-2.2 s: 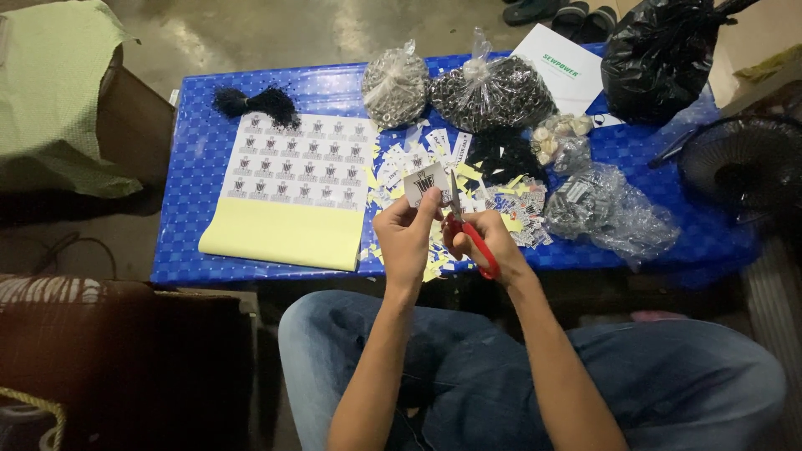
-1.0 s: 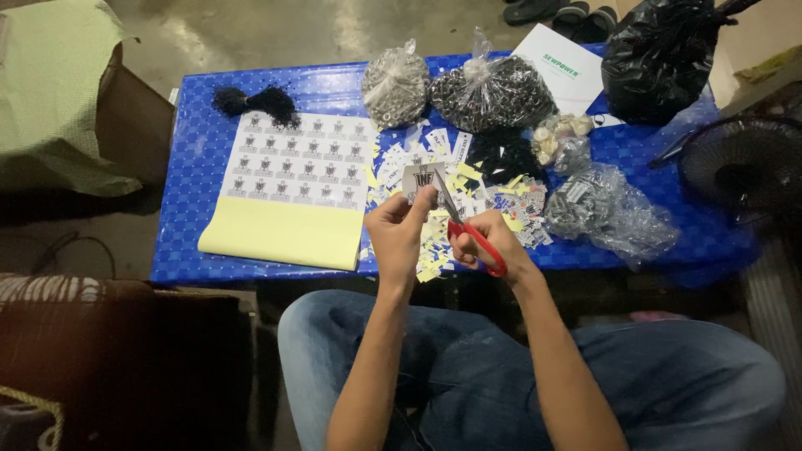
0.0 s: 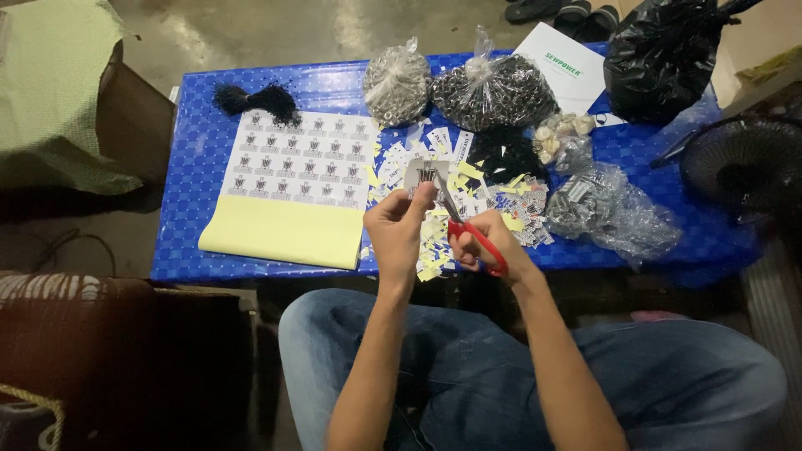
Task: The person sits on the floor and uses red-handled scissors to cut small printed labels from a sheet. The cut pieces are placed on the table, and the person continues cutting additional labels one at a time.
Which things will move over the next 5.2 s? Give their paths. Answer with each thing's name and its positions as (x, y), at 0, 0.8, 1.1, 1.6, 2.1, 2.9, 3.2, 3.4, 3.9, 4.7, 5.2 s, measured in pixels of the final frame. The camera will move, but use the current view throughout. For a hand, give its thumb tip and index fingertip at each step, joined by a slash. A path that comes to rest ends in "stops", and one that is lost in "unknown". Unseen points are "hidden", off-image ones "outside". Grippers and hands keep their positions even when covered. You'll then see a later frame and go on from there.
red-handled scissors: (460, 225) (455, 219) (455, 220) (455, 221) (453, 223) (451, 222) (452, 221) (455, 220) (457, 219) (498, 196) (516, 196)
small printed paper label: (426, 179) (426, 180) (423, 178) (420, 177) (416, 179) (414, 180) (420, 181) (425, 183) (428, 184) (455, 199) (473, 189)
left hand: (435, 182)/(437, 200) (443, 187)/(444, 189) (438, 187)/(439, 197) (430, 186)/(431, 198) (422, 182)/(432, 194) (425, 178)/(435, 191) (428, 184)/(436, 202) (435, 186)/(440, 212) (436, 186)/(440, 214) (471, 204)/(459, 222) (461, 205)/(467, 206)
right hand: (448, 238)/(470, 256) (462, 224)/(449, 252) (458, 225)/(454, 256) (448, 228)/(457, 254) (442, 231)/(459, 256) (434, 234)/(460, 255) (439, 226)/(460, 251) (444, 223)/(458, 252) (438, 223)/(463, 252) (462, 201)/(465, 220) (467, 196)/(472, 207)

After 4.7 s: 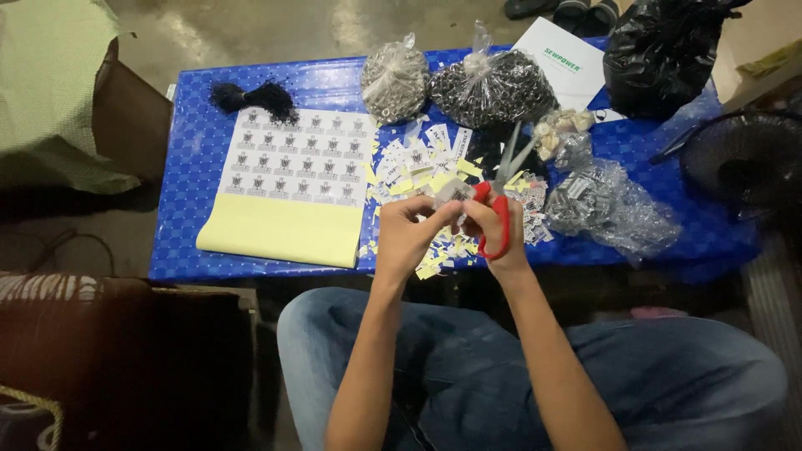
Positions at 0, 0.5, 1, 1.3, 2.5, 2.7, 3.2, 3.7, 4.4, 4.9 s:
red-handled scissors: (497, 192) (515, 192) (496, 195) (451, 218) (458, 223) (458, 222) (458, 222) (457, 219) (458, 217) (454, 226)
small printed paper label: (454, 195) (472, 185) (454, 175) (440, 170) (452, 174) (451, 174) (451, 174) (449, 172) (444, 170) (440, 178)
left hand: (470, 200)/(458, 218) (460, 201)/(466, 202) (442, 189)/(453, 201) (428, 185)/(441, 192) (439, 189)/(451, 192) (438, 189)/(450, 192) (439, 189)/(451, 189) (439, 188)/(449, 188) (439, 188)/(449, 197) (428, 192)/(437, 208)
right hand: (461, 197)/(464, 216) (466, 192)/(471, 203) (456, 201)/(447, 214) (427, 239)/(426, 233) (437, 242)/(441, 248) (438, 242)/(445, 252) (441, 239)/(452, 256) (441, 235)/(448, 258) (448, 228)/(443, 257) (444, 240)/(457, 260)

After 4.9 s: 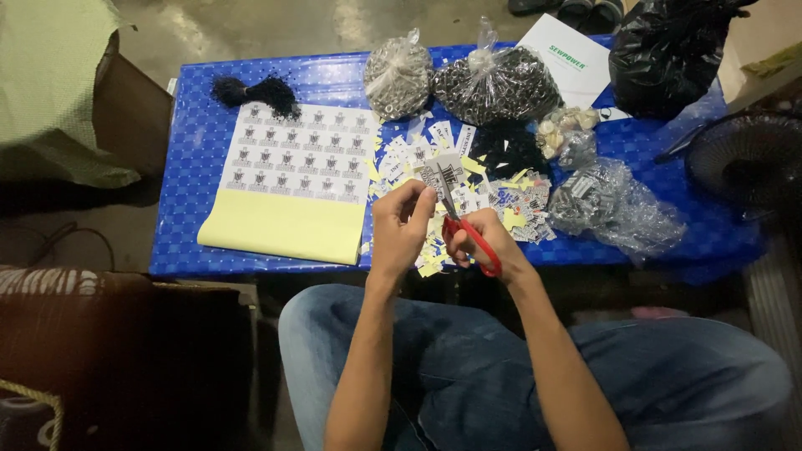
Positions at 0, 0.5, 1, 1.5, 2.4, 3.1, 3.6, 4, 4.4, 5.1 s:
right hand: (446, 237)/(458, 257) (448, 234)/(453, 255) (447, 235)/(457, 256) (441, 240)/(459, 255) (446, 234)/(460, 253) (434, 237)/(444, 261) (454, 226)/(439, 257) (439, 228)/(443, 257) (438, 232)/(448, 260) (440, 228)/(444, 255)

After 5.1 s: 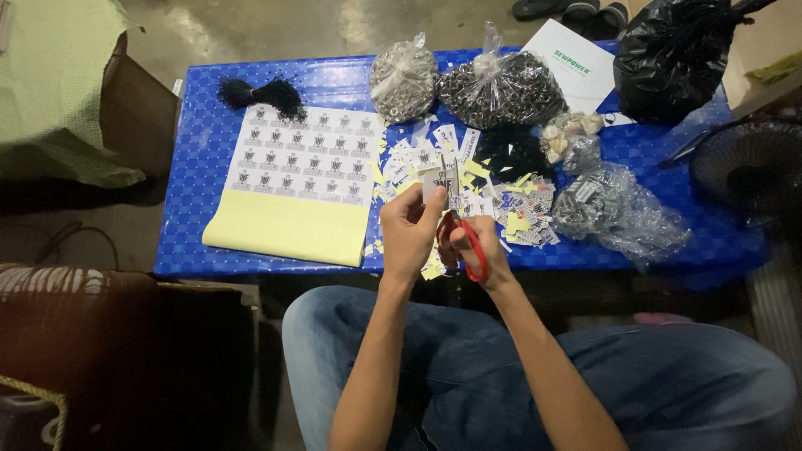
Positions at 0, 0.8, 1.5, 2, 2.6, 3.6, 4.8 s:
small printed paper label: (440, 187) (436, 188) (447, 202) (434, 197) (442, 206) (442, 208) (435, 206)
left hand: (442, 190)/(448, 201) (442, 191)/(447, 201) (447, 195)/(452, 203) (432, 188)/(438, 185) (443, 201)/(446, 200) (443, 202)/(447, 201) (438, 198)/(444, 195)
right hand: (442, 231)/(446, 259) (442, 229)/(447, 258) (447, 227)/(446, 259) (454, 221)/(446, 247) (453, 245)/(462, 260) (460, 246)/(462, 262) (442, 232)/(451, 256)

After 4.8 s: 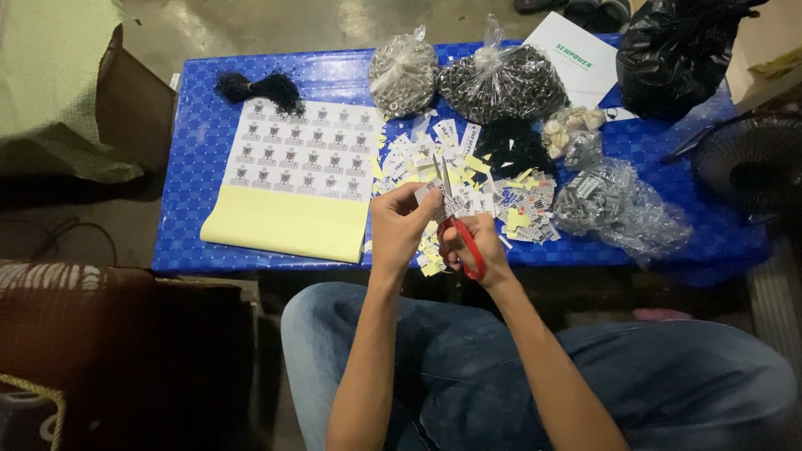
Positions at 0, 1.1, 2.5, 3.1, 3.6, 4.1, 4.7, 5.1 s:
red-handled scissors: (452, 219) (492, 198) (461, 212) stops
small printed paper label: (435, 202) (460, 205) (429, 182) (438, 182) stops
left hand: (438, 194)/(443, 190) (458, 199)/(459, 206) (430, 184)/(442, 200) (440, 188)/(447, 197) stops
right hand: (441, 228)/(451, 252) (455, 211)/(460, 221) (439, 223)/(436, 222) (435, 233)/(437, 234) (441, 229)/(442, 240) (437, 226)/(445, 247) (441, 226)/(454, 253) (439, 225)/(455, 255)

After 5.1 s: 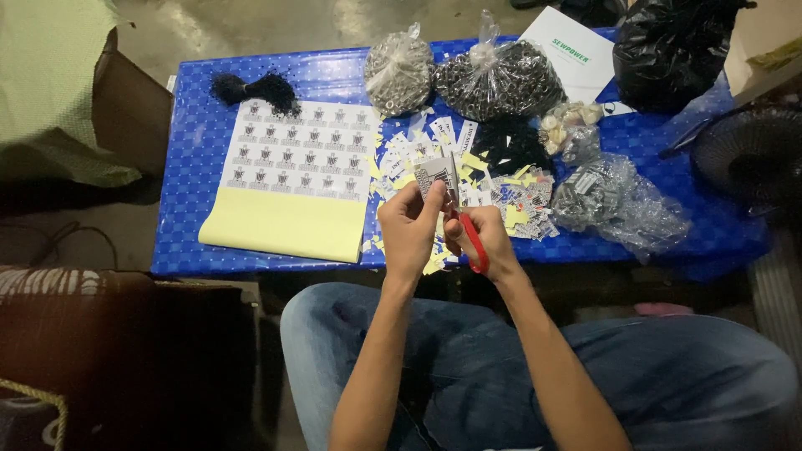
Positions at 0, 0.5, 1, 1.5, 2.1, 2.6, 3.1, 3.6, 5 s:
small printed paper label: (435, 177) (433, 178) (432, 179) (439, 189) (447, 196) (457, 199) (457, 199) (441, 198) (429, 195)
right hand: (437, 223)/(454, 253) (435, 223)/(455, 255) (437, 224)/(458, 256) (440, 226)/(445, 252) (449, 216)/(445, 256) (445, 213)/(445, 252) (441, 219)/(442, 254) (430, 221)/(444, 256) (429, 230)/(435, 239)

